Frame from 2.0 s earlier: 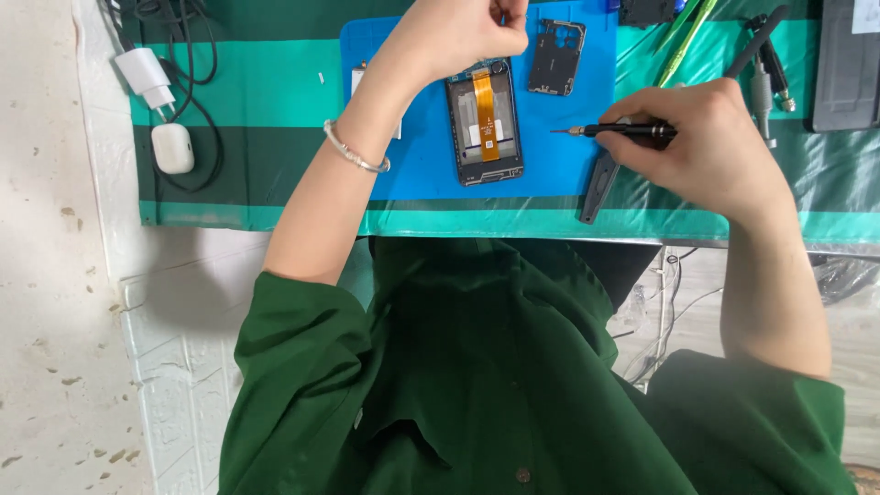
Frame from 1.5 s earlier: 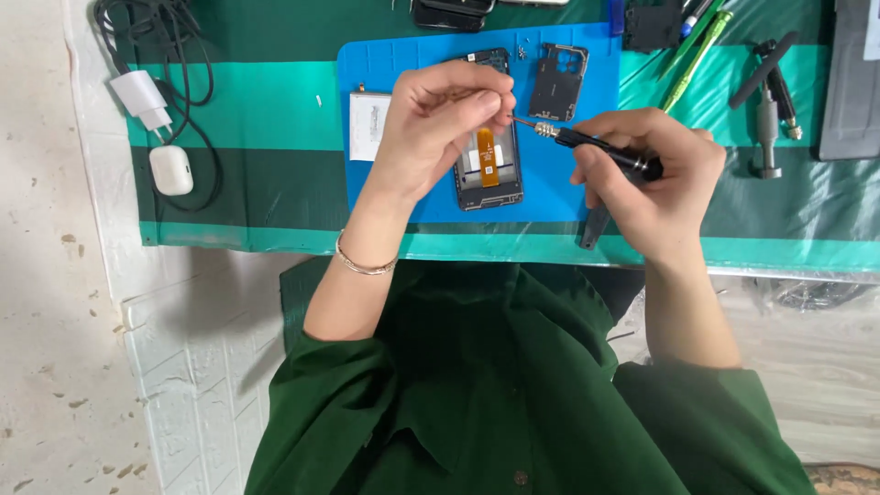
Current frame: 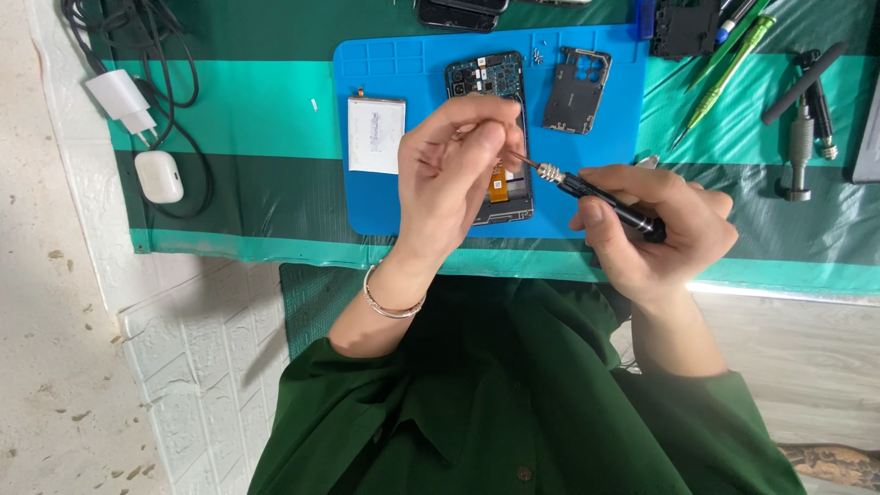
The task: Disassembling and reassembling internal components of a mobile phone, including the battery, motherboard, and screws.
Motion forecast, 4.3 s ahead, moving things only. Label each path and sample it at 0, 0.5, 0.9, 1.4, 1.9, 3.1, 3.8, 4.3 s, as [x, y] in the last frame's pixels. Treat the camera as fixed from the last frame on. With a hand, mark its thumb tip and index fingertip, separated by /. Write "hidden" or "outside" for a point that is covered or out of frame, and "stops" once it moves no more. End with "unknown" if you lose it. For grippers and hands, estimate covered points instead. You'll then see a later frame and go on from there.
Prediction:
black precision screwdriver: [594, 197] [597, 202] [600, 209] [600, 211] [589, 204] [577, 203] [572, 201] [580, 205]
left hand: [497, 136]/[516, 119] [500, 150]/[518, 132] [505, 161]/[523, 148] [508, 174]/[526, 162] [506, 172]/[519, 161] [502, 169]/[517, 159] [498, 187]/[503, 174] [503, 194]/[505, 178]
right hand: [592, 197]/[594, 180] [597, 203]/[597, 185] [598, 209]/[605, 189] [601, 213]/[598, 196] [588, 204]/[585, 188] [563, 207]/[584, 191] [561, 199]/[568, 189] [566, 207]/[573, 195]

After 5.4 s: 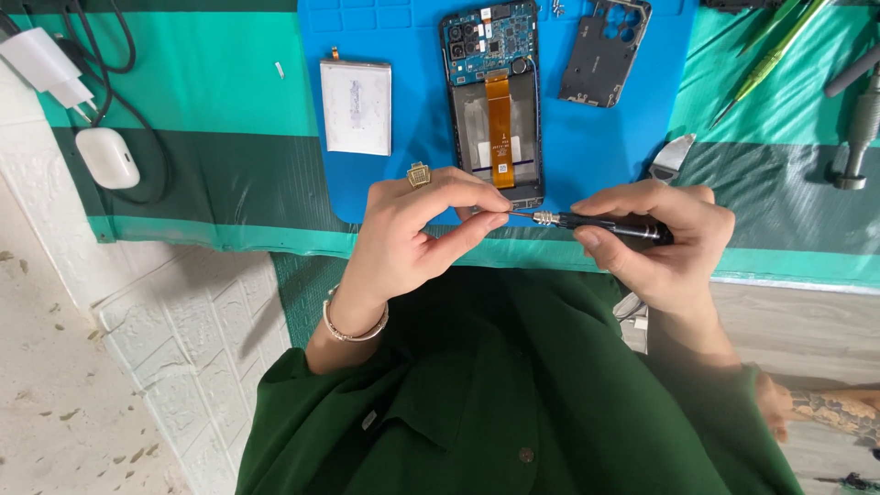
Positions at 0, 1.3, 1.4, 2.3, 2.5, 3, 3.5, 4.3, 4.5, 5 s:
black precision screwdriver: [594, 224] [583, 250] [579, 254] [566, 248] [560, 245] [556, 246] [562, 252] [632, 237] [630, 225] [539, 214]
left hand: [502, 222]/[504, 206] [498, 238]/[500, 224] [495, 242]/[490, 229] [514, 219]/[506, 209] [512, 219]/[504, 210] [508, 223]/[498, 213] [509, 229]/[502, 217] [520, 232]/[520, 225] [519, 227]/[515, 212] [453, 230]/[457, 199]
right hand: [576, 229]/[586, 210] [570, 257]/[575, 237] [566, 266]/[572, 244] [549, 256]/[560, 231] [547, 253]/[554, 230] [546, 257]/[550, 231] [552, 266]/[559, 236] [599, 249]/[603, 208] [595, 237]/[604, 199] [510, 220]/[519, 194]

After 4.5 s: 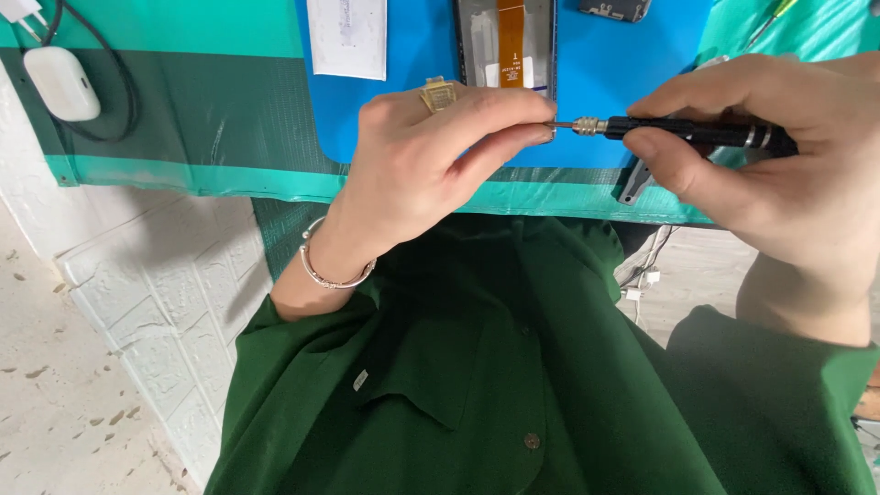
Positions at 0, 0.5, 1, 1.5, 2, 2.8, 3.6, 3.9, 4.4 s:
black precision screwdriver: [671, 131] [561, 128] [516, 137] [504, 144] [510, 149] [540, 157] [545, 189] [556, 193] [589, 163]
left hand: [540, 137]/[540, 113] [460, 156]/[467, 111] [446, 153]/[449, 109] [449, 148]/[449, 114] [444, 142]/[441, 119] [434, 149]/[434, 142] [441, 172]/[451, 163] [454, 172]/[463, 162] [491, 158]/[486, 144]
right hand: [628, 148]/[641, 102] [527, 137]/[538, 106] [496, 159]/[493, 112] [489, 159]/[501, 129] [497, 168]/[498, 127] [513, 172]/[523, 132] [530, 211]/[540, 166] [536, 215]/[548, 175] [563, 179]/[569, 141]

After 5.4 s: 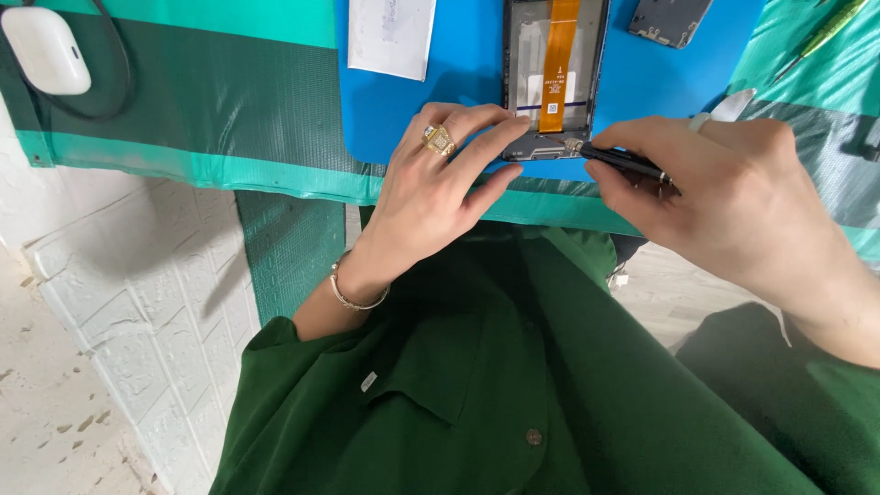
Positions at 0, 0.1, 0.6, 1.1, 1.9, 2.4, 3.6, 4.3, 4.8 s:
black precision screwdriver: [616, 159] [612, 160] [602, 162] [592, 160] [588, 162] [572, 155] [551, 155] [569, 162] hidden
white Samsung phone battery: [392, 32] [392, 32] [392, 32] [392, 32] [392, 32] [392, 32] [392, 32] [414, 77] [551, 5]
left hand: [519, 166]/[518, 122] [519, 167]/[518, 122] [517, 166]/[515, 124] [517, 164]/[516, 125] [518, 164]/[515, 130] [519, 162]/[514, 132] [452, 82]/[359, 11] [329, 82]/[443, 16] [434, 73]/outside
right hand: [601, 176]/[606, 138] [598, 177]/[601, 138] [592, 182]/[597, 140] [585, 181]/[592, 142] [587, 180]/[585, 148] [568, 176]/[596, 146] [558, 154]/[599, 145] [583, 175]/[603, 148] [588, 167]/[602, 147]

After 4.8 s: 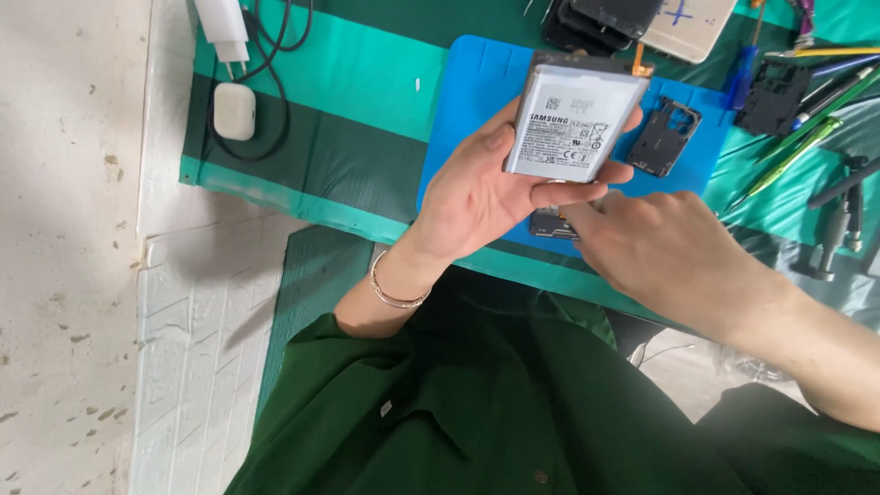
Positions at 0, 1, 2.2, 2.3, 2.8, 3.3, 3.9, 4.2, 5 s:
black precision screwdriver: hidden hidden [584, 231] [614, 231] [620, 132] [648, 176] [622, 118] [616, 114] [620, 97]
white Samsung phone battery: [572, 118] [597, 112] [554, 130] [548, 142] [541, 160] [573, 171] [573, 180] stops
orange flex cable: [574, 174] [574, 174] [574, 174] [574, 174] [577, 177] [580, 198] [577, 180] stops
left hand: [512, 139]/[586, 85] [534, 134]/[604, 82] [549, 145]/[565, 125] [543, 147]/[557, 134] [542, 169]/[543, 126] [576, 158]/[566, 133] [570, 158]/[561, 143] [568, 163]/[571, 139] [562, 126]/[566, 106]
right hand: [588, 232]/[598, 220] [592, 232]/[598, 217] [583, 241]/[633, 253] [603, 235]/[643, 242] [597, 141]/[612, 138] [620, 208]/[629, 201] [600, 138]/[623, 140] [592, 129]/[615, 129] [593, 126]/[622, 119]

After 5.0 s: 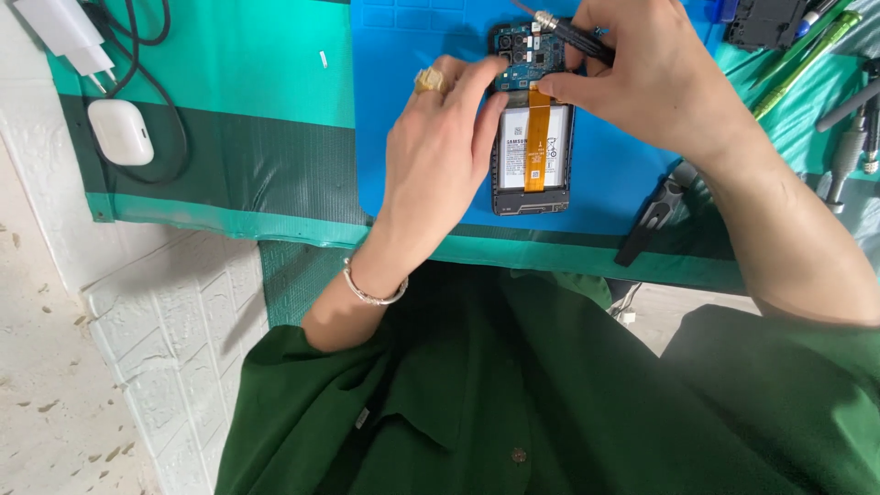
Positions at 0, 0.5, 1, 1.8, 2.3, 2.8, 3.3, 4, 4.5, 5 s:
black precision screwdriver: [575, 36] [595, 27] [594, 33] [647, 43] [785, 131] [748, 147] stops
left hand: [501, 96]/[502, 68] [525, 74]/[530, 36] [519, 73]/[531, 36] [550, 78]/[527, 59] [564, 72]/[549, 47] [556, 137]/[562, 95] [587, 81]/[615, 45] [659, 86]/[693, 43] [676, 56]/[686, 16] [431, 88]/[437, 72]
right hand: [546, 79]/[580, 66] [557, 68]/[582, 47] [551, 64]/[564, 19] [599, 62]/[631, 48] [765, 134]/[799, 151] [741, 152]/[768, 147] [754, 144]/[773, 147] [757, 146]/[779, 147] outside outside

